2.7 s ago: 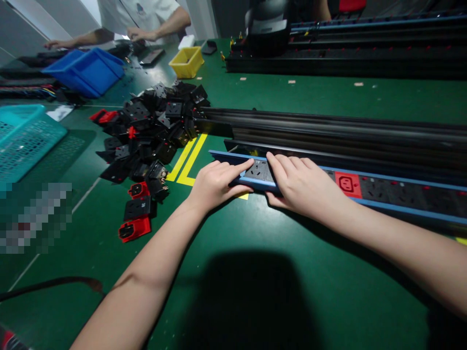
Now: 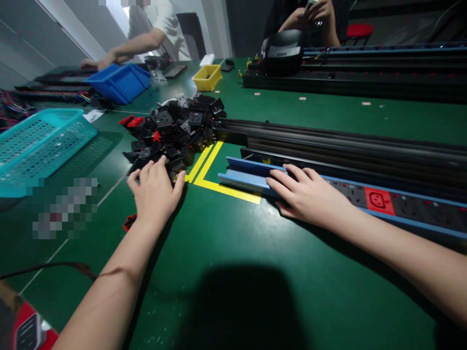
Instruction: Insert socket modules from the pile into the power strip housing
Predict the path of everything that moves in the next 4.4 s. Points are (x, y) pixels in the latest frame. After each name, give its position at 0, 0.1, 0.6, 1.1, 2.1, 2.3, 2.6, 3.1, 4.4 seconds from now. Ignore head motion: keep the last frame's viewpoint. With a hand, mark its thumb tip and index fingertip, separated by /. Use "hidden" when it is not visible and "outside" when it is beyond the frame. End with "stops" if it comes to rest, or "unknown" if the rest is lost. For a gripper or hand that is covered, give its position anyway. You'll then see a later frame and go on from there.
black socket module: hidden hidden hidden (200, 158) (213, 159) (214, 160) (215, 161) (215, 161) (217, 164)
left hand: (185, 174)/(167, 156) (190, 167)/(169, 150) (208, 164)/(197, 146) (207, 162)/(200, 149) (215, 162)/(213, 149) (215, 162)/(214, 149) (212, 163)/(215, 150) (215, 160)/(215, 148) (217, 157)/(220, 155)

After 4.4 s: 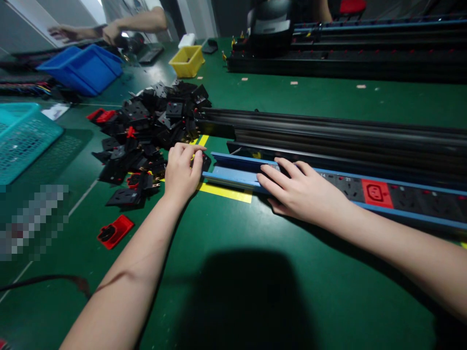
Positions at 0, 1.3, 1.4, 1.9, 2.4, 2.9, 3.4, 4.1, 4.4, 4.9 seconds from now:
black socket module: (202, 161) (202, 161) (202, 162) (205, 163) (207, 163) (209, 163) (214, 164) (224, 166) (233, 168) (256, 173)
left hand: (201, 153)/(204, 151) (186, 144)/(199, 152) (188, 144)/(197, 153) (198, 150)/(194, 164) (203, 149)/(195, 165) (203, 150)/(196, 164) (216, 159)/(201, 167) (217, 162)/(213, 169) (230, 172)/(224, 166) (248, 192)/(244, 164)
right hand: (272, 195)/(259, 177) (271, 196)/(260, 177) (271, 196)/(259, 177) (272, 195)/(260, 177) (272, 196)/(260, 177) (273, 195)/(260, 178) (272, 195)/(260, 177) (273, 193)/(266, 163) stops

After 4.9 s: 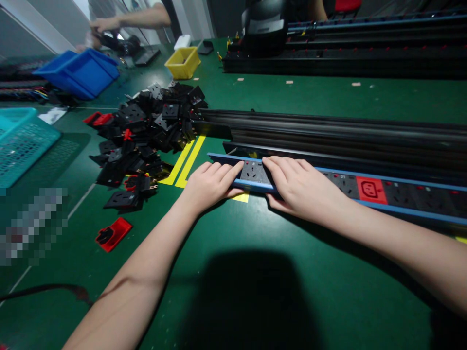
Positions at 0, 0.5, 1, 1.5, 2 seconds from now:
black socket module: (252, 172) (254, 172) (255, 172) (261, 174) (264, 172)
left hand: (245, 191)/(240, 164) (245, 191)/(245, 161) (242, 187)/(248, 170) (238, 190)/(254, 187) (204, 173)/(200, 159)
right hand: (269, 190)/(265, 159) (269, 190)/(264, 159) (269, 190)/(264, 159) (269, 191)/(261, 160) (271, 193)/(246, 172)

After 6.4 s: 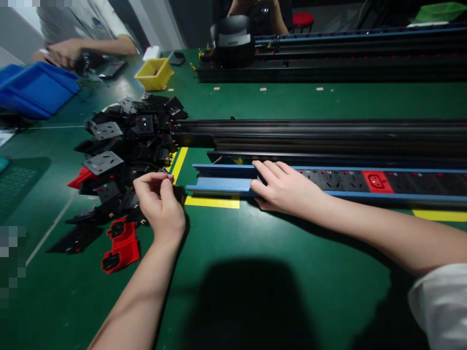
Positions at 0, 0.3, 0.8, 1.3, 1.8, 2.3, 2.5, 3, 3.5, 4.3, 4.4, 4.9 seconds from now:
black socket module: (165, 183) (178, 186) (180, 183) (183, 175) (177, 170) (164, 162) (173, 168) (177, 173) (178, 171) (184, 175) (184, 175) (188, 176)
left hand: (168, 181)/(164, 178) (166, 183)/(157, 178) (178, 189)/(165, 173) (192, 186)/(175, 176) (188, 175)/(167, 164) (152, 167)/(147, 157) (151, 165)/(159, 160) (171, 168)/(161, 170) (173, 162)/(167, 159) (177, 165)/(182, 165) (177, 165)/(182, 164) (183, 164)/(187, 165)

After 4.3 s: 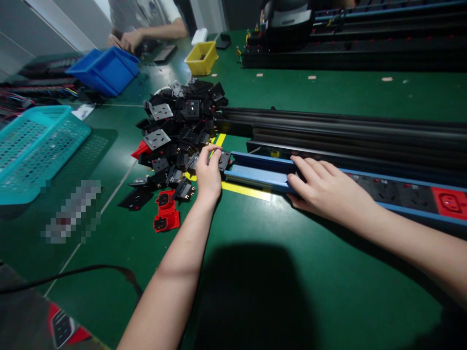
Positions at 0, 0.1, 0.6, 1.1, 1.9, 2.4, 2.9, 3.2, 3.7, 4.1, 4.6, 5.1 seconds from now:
black socket module: (222, 160) (221, 160) (226, 162) (224, 160) (225, 159) (224, 160) (227, 161) (229, 162) (230, 163) (229, 163) (237, 164) (238, 165)
left hand: (218, 150)/(221, 150) (218, 150)/(221, 150) (224, 150)/(226, 151) (215, 148)/(226, 150) (215, 146)/(225, 144) (210, 146)/(224, 149) (217, 147)/(230, 147) (220, 148)/(231, 147) (223, 150)/(230, 147) (223, 151)/(230, 147) (235, 154)/(238, 148) (236, 154)/(224, 167)

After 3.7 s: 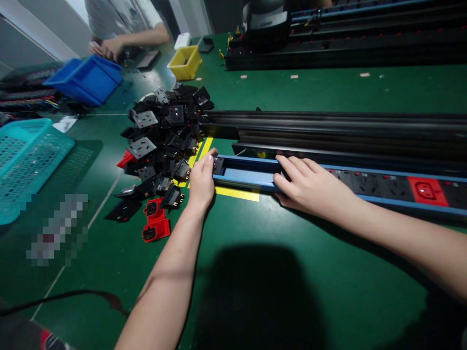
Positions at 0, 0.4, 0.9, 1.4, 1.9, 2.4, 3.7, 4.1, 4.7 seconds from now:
black socket module: (217, 166) (217, 167) (225, 167) (225, 168) (225, 167) (237, 169) (268, 172) (270, 170) (276, 171)
left hand: (208, 154)/(217, 150) (209, 155)/(217, 151) (221, 158)/(225, 151) (222, 157)/(212, 171) (223, 159)/(212, 170) (229, 162)/(224, 169) (267, 186)/(257, 161) (240, 168)/(240, 165) (239, 167)/(240, 165)
right hand: (282, 188)/(279, 179) (281, 189)/(279, 178) (282, 189)/(279, 179) (281, 190)/(276, 175) (279, 191)/(274, 161) (281, 191)/(276, 160) (281, 191)/(268, 162) (282, 193)/(258, 172) (283, 191)/(262, 173)

